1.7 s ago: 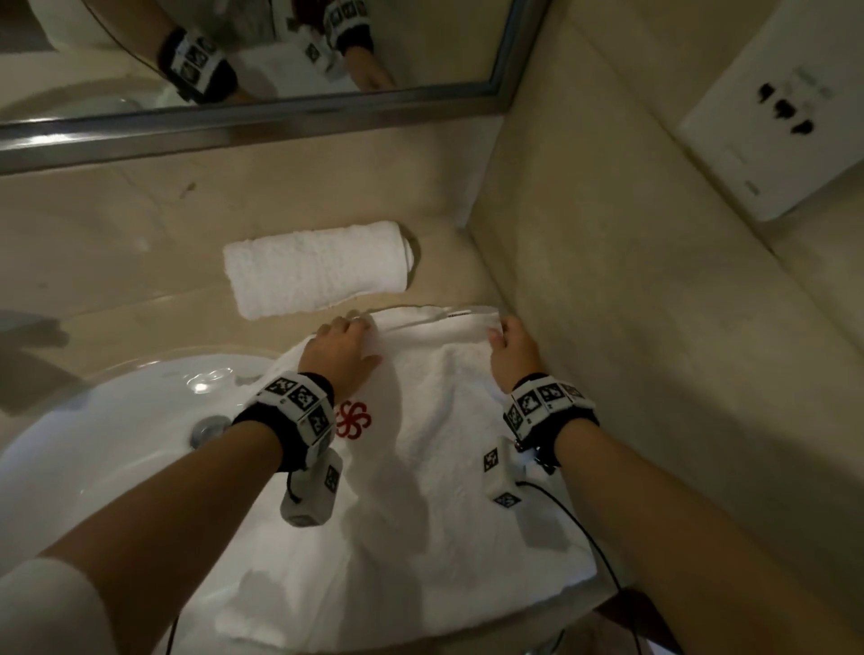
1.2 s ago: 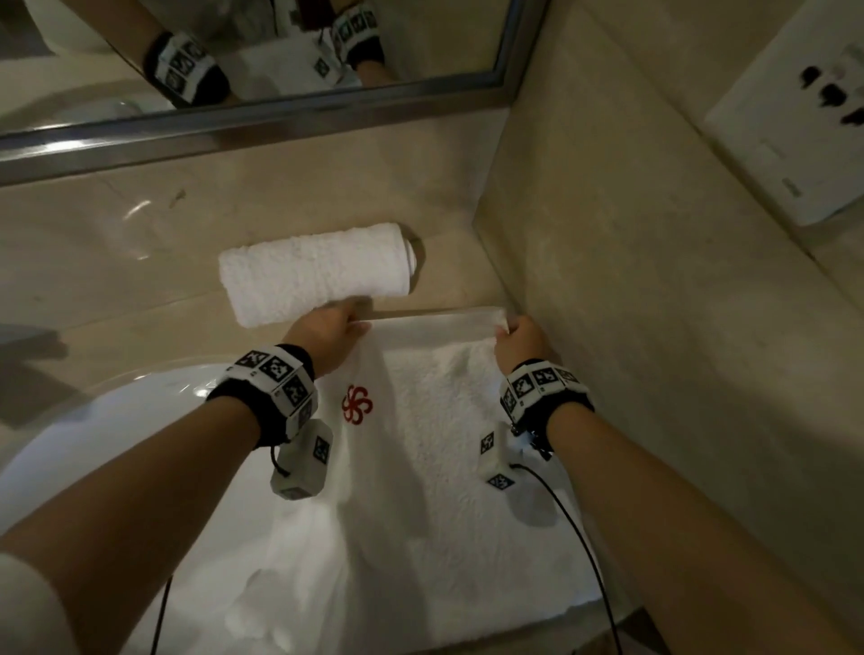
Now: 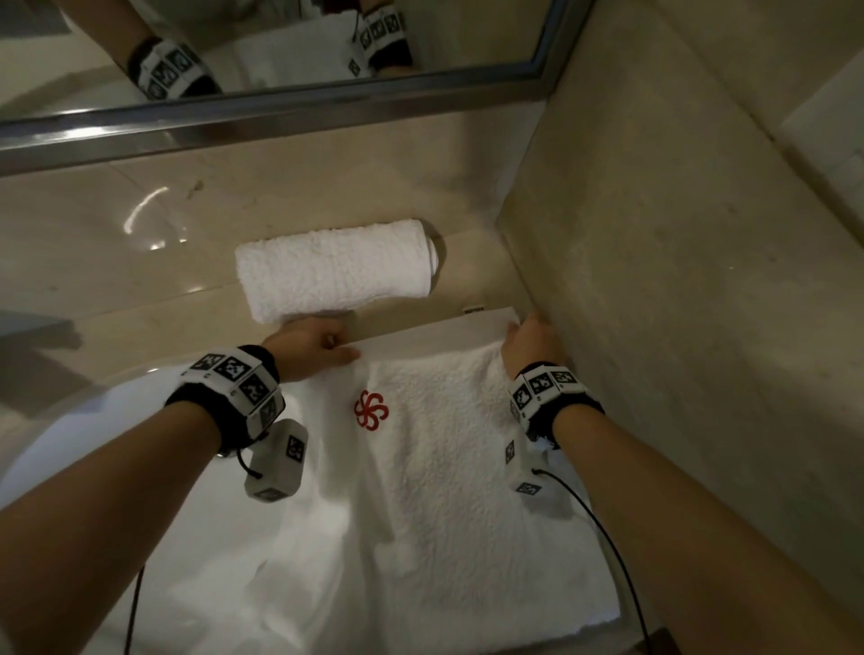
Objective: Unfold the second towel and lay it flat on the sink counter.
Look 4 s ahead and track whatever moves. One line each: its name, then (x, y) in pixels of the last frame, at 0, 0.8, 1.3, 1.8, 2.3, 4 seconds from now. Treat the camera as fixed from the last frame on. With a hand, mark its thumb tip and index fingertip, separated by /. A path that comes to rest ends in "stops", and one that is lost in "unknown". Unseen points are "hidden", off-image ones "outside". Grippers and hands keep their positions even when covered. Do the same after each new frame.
white towel with red flower logo: (425, 486) (413, 453) (383, 391) (398, 403) (402, 488) (431, 429)
left hand: (359, 351)/(336, 359) (314, 358)/(316, 354) (232, 281)/(221, 297) (199, 446)/(182, 390) (210, 416)/(203, 406) (336, 593)/(315, 582)
right hand: (515, 322)/(530, 320) (520, 259)/(513, 264) (620, 145)/(599, 146) outside/(813, 31) (741, 198)/(700, 235) (576, 478)/(582, 460)

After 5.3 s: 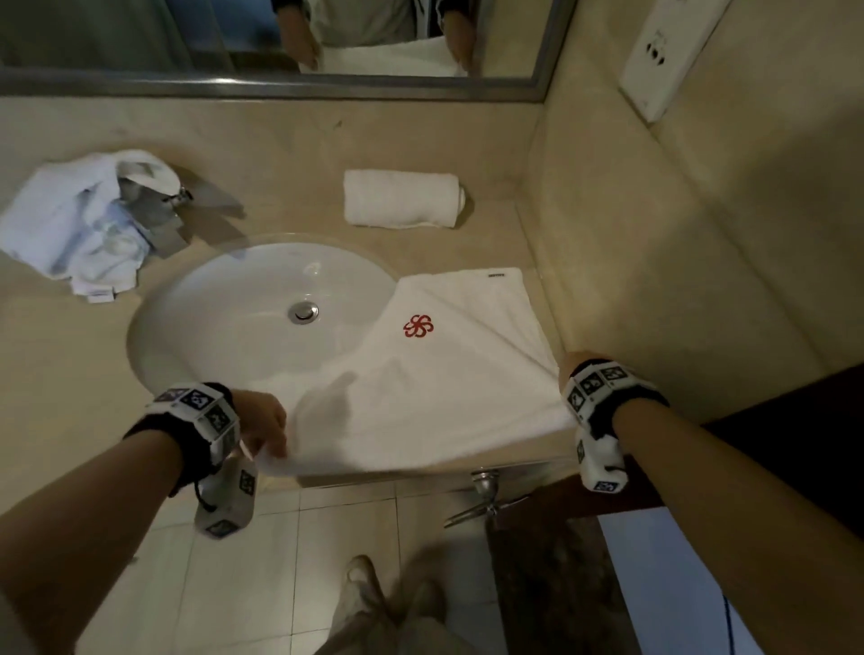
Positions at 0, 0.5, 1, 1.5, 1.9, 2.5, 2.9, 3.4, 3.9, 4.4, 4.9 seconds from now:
white towel with red flower logo: (432, 378) (435, 390) (437, 395) (436, 386) (437, 383) (440, 383) (436, 383) (433, 376) (430, 358) (428, 359) (403, 362)
left hand: (277, 454)/(278, 448) (328, 333)/(317, 350) (408, 294)/(403, 287) (419, 300)/(408, 290) (410, 271)/(402, 270) (409, 290)/(399, 290) (406, 277)/(396, 292) (398, 279)/(390, 276) (388, 289)/(375, 286) (296, 298)/(293, 289) (307, 287)/(302, 279)
right hand: (566, 378)/(568, 383) (521, 313)/(533, 319) (512, 289)/(529, 288) (512, 270)/(525, 268) (507, 271)/(525, 266) (521, 285)/(521, 292) (517, 281)/(527, 285) (517, 269)/(523, 267) (541, 236)/(543, 236) (537, 266)/(544, 248) (320, 297)/(320, 274)

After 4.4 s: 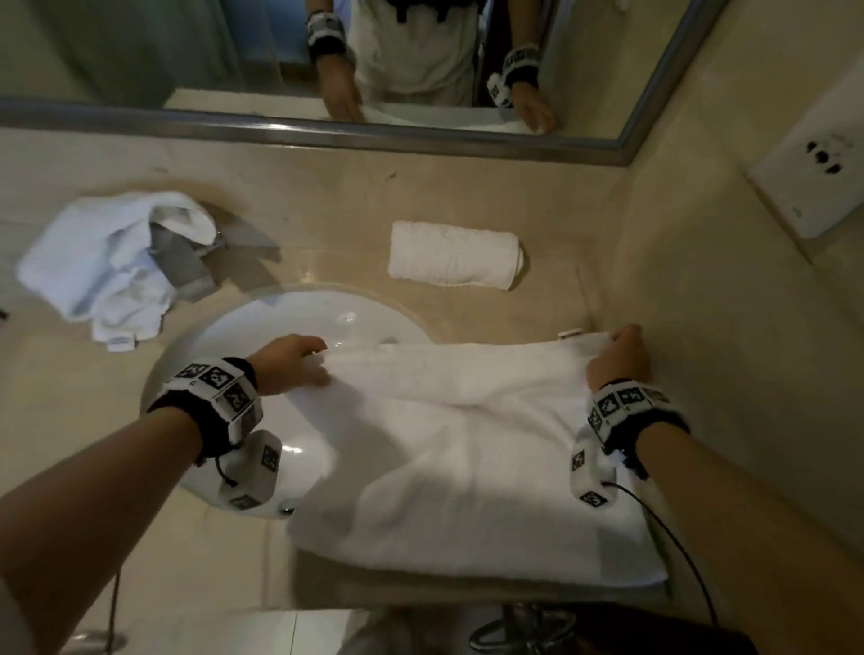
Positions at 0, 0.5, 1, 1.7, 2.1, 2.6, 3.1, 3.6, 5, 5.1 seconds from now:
white towel with red flower logo: (473, 459) (447, 473) (442, 480) (452, 479) (455, 479) (457, 477) (461, 476) (463, 466) (455, 373) (459, 345)
left hand: (330, 377)/(327, 362) (344, 372)/(340, 361) (314, 363)/(331, 371) (305, 369)/(329, 386) (300, 366)/(329, 374) (311, 361)/(347, 378) (314, 367)/(334, 373) (306, 359)/(318, 366) (198, 237)/(215, 250) (152, 197)/(166, 214)
right hand: (607, 357)/(616, 336) (358, 384)/(361, 356) (354, 379)/(337, 369) (326, 408)/(321, 397) (328, 367)/(322, 368) (334, 363)/(335, 361) (348, 375)/(354, 368) (510, 364)/(507, 357) (716, 203)/(686, 220) (769, 173)/(729, 191)

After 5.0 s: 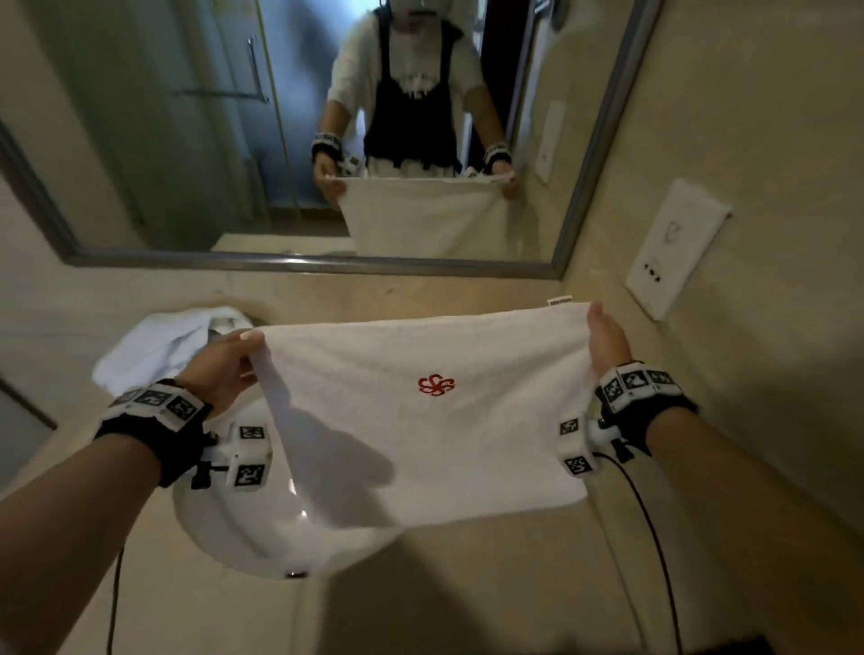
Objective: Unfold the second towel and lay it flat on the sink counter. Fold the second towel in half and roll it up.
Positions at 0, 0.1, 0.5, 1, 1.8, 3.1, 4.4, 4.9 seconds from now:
white towel with red flower logo: (432, 419) (430, 390) (439, 368) (455, 556) (458, 512) (457, 533) (525, 522) (460, 504)
left hand: (263, 333)/(274, 340) (245, 309)/(257, 317) (164, 232)/(197, 231) (303, 404)/(307, 411) (353, 408)/(354, 410) (294, 637)/(276, 648) outside/(516, 579) (421, 621)/(424, 559)
right hand: (595, 302)/(587, 314) (613, 284)/(603, 295) (699, 228)/(688, 235) (608, 399)/(619, 396) (546, 408)/(549, 408) (524, 596)/(528, 536) (604, 600)/(606, 621) (502, 588)/(511, 584)

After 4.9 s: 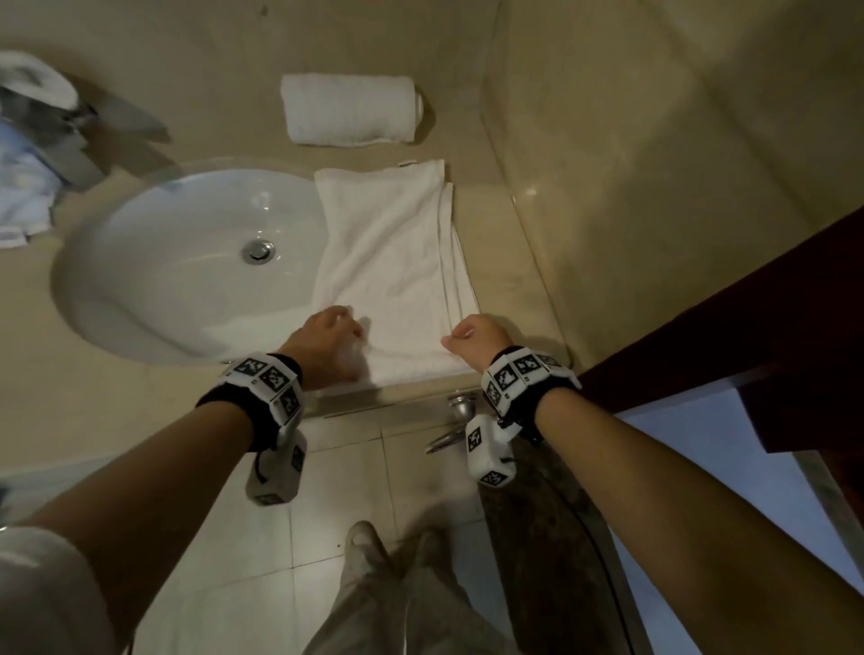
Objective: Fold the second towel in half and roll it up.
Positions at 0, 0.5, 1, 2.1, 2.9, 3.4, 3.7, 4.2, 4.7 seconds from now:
white towel with red flower logo: (394, 270) (394, 275) (398, 278) (401, 311) (405, 311) (398, 305) (399, 300) (396, 289) (402, 297)
left hand: (366, 376)/(363, 328) (372, 382)/(354, 354) (359, 382)/(356, 358) (353, 212)/(350, 205) (383, 211)/(383, 201) (377, 208)/(361, 201) (378, 212)/(369, 210) (371, 215)/(363, 205) (351, 226)/(340, 221)
right hand: (443, 339)/(453, 337) (447, 316)/(452, 308) (485, 349)/(487, 349) (437, 187)/(454, 195) (446, 223)/(442, 229) (441, 201)/(448, 214) (440, 205)/(441, 203) (423, 187)/(431, 183) (435, 191)/(442, 187)

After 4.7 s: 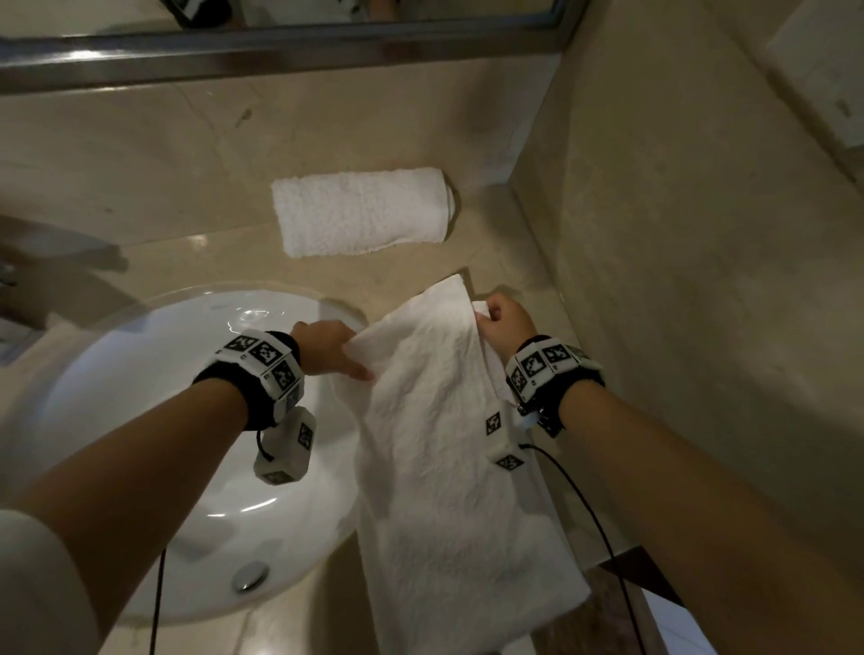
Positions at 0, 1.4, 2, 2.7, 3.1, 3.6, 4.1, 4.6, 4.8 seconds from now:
white towel with red flower logo: (452, 466) (442, 465) (441, 463) (429, 393) (540, 343) outside (518, 515) (472, 417) (476, 405)
left hand: (378, 374)/(358, 354) (377, 328)/(366, 318) (355, 313)/(345, 328) (344, 269)/(288, 275) unknown
right hand: (476, 312)/(490, 318) (479, 339)/(474, 344) (454, 309)/(480, 309) (499, 241)/(496, 235) outside/(836, 41) outside (578, 349)/(572, 355) (517, 280)/(509, 278) (524, 273)/(520, 267)

